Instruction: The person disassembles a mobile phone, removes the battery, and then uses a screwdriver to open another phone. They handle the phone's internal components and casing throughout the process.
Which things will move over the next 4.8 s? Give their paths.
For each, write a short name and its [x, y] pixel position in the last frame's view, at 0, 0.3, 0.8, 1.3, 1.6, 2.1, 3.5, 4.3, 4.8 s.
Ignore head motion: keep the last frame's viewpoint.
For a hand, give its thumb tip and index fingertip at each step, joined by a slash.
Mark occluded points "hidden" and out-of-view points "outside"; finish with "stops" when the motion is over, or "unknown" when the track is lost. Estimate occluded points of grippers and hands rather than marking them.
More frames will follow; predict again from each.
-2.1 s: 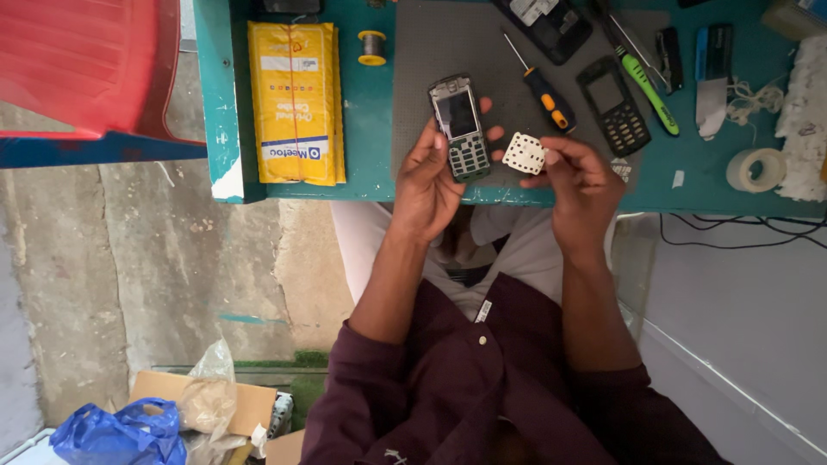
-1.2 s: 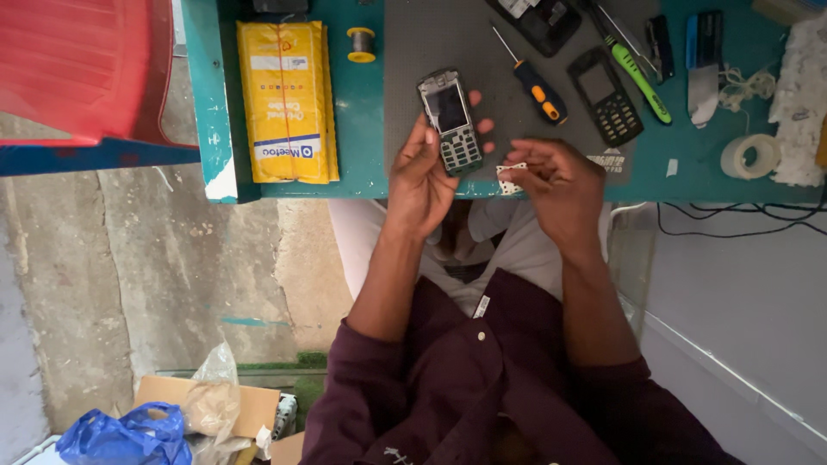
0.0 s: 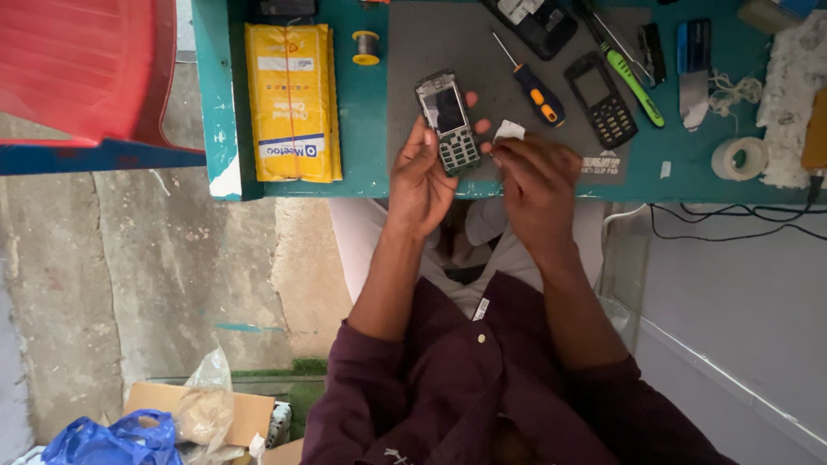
opened keypad phone with exposed screen and board: [448, 123] [449, 122] [445, 121] [445, 121] [445, 122] [450, 123] [454, 120] [473, 129] [479, 133]
left hand: [430, 130]/[447, 92] [430, 128]/[449, 92] [428, 126]/[444, 91] [437, 131]/[442, 90] [438, 131]/[444, 91] [435, 127]/[448, 91] [456, 136]/[453, 94] [471, 146]/[480, 115] [474, 152]/[487, 118]
right hand: [501, 159]/[498, 150] [497, 159]/[495, 147] [490, 172]/[493, 147] [518, 166]/[515, 164] [615, 78]/[624, 48] [621, 63]/[635, 32] [489, 158]/[506, 133] [504, 154]/[514, 143] [520, 153]/[518, 148]

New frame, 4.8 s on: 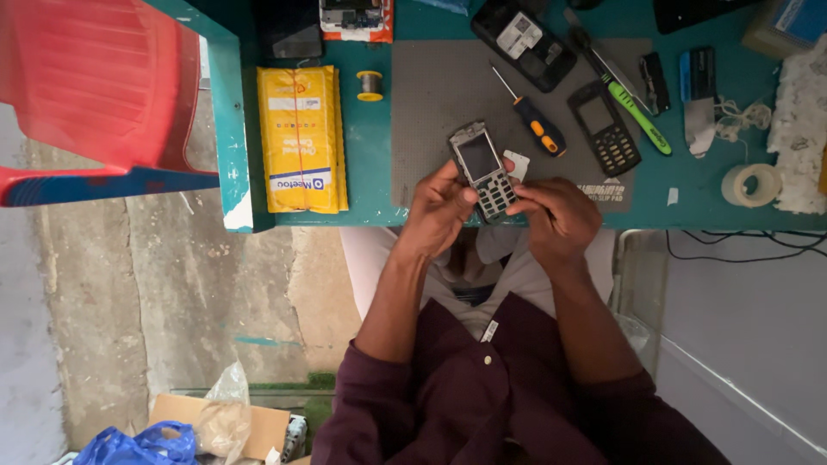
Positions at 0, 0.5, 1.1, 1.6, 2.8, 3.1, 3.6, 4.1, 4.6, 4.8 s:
opened keypad phone with exposed screen and board: [483, 171] [481, 170] [481, 173] [484, 171] [485, 165] [478, 169] [473, 164] [465, 159] stops
left hand: [477, 190]/[491, 156] [476, 196]/[492, 154] [486, 221]/[497, 162] [494, 222]/[500, 150] [488, 204]/[497, 157] [483, 206]/[491, 163] [477, 195]/[485, 155] [464, 188]/[473, 148] stops
right hand: [524, 190]/[521, 186] [526, 191]/[516, 185] [525, 195]/[519, 188] [533, 194]/[524, 186] [526, 185]/[523, 177] [519, 189]/[516, 178] [518, 188]/[522, 177] outside outside outside

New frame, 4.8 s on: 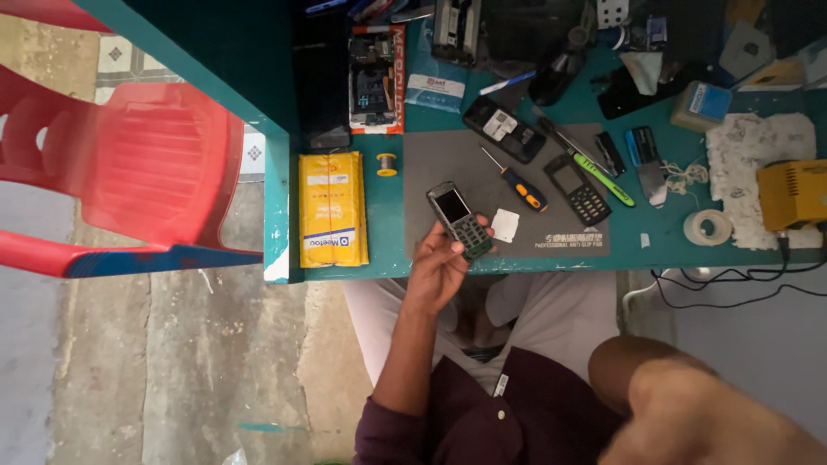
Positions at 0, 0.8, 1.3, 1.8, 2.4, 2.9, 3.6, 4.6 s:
opened keypad phone with exposed screen and board: [459, 221] [445, 214] [446, 215] [449, 215] [449, 216] [451, 217] [450, 217] [440, 214]
left hand: [461, 243]/[467, 212] [449, 236]/[450, 204] [451, 237]/[452, 203] [453, 237]/[452, 195] [455, 239]/[457, 202] [457, 241]/[455, 198] [455, 241]/[456, 205] [440, 234]/[445, 202]
right hand: [646, 419]/[651, 440] [480, 317]/[476, 293] [502, 265]/[493, 264] [511, 266]/[504, 261] [507, 259]/[499, 254] [510, 252]/[499, 250] [500, 266]/[493, 260] [497, 232]/[503, 211]

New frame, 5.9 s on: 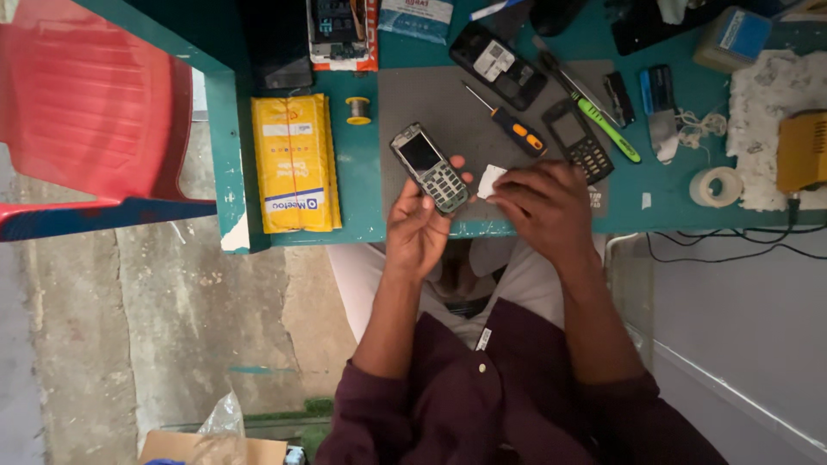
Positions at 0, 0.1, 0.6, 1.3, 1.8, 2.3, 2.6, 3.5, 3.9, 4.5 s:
right hand: [491, 202]/[496, 193] [492, 203]/[492, 196] [481, 224]/[480, 210] [493, 195]/[492, 190] [507, 186]/[501, 178] [493, 202]/[494, 190] [489, 202]/[492, 187] [487, 208]/[491, 180] [489, 204]/[490, 184] [496, 197]/[493, 186]

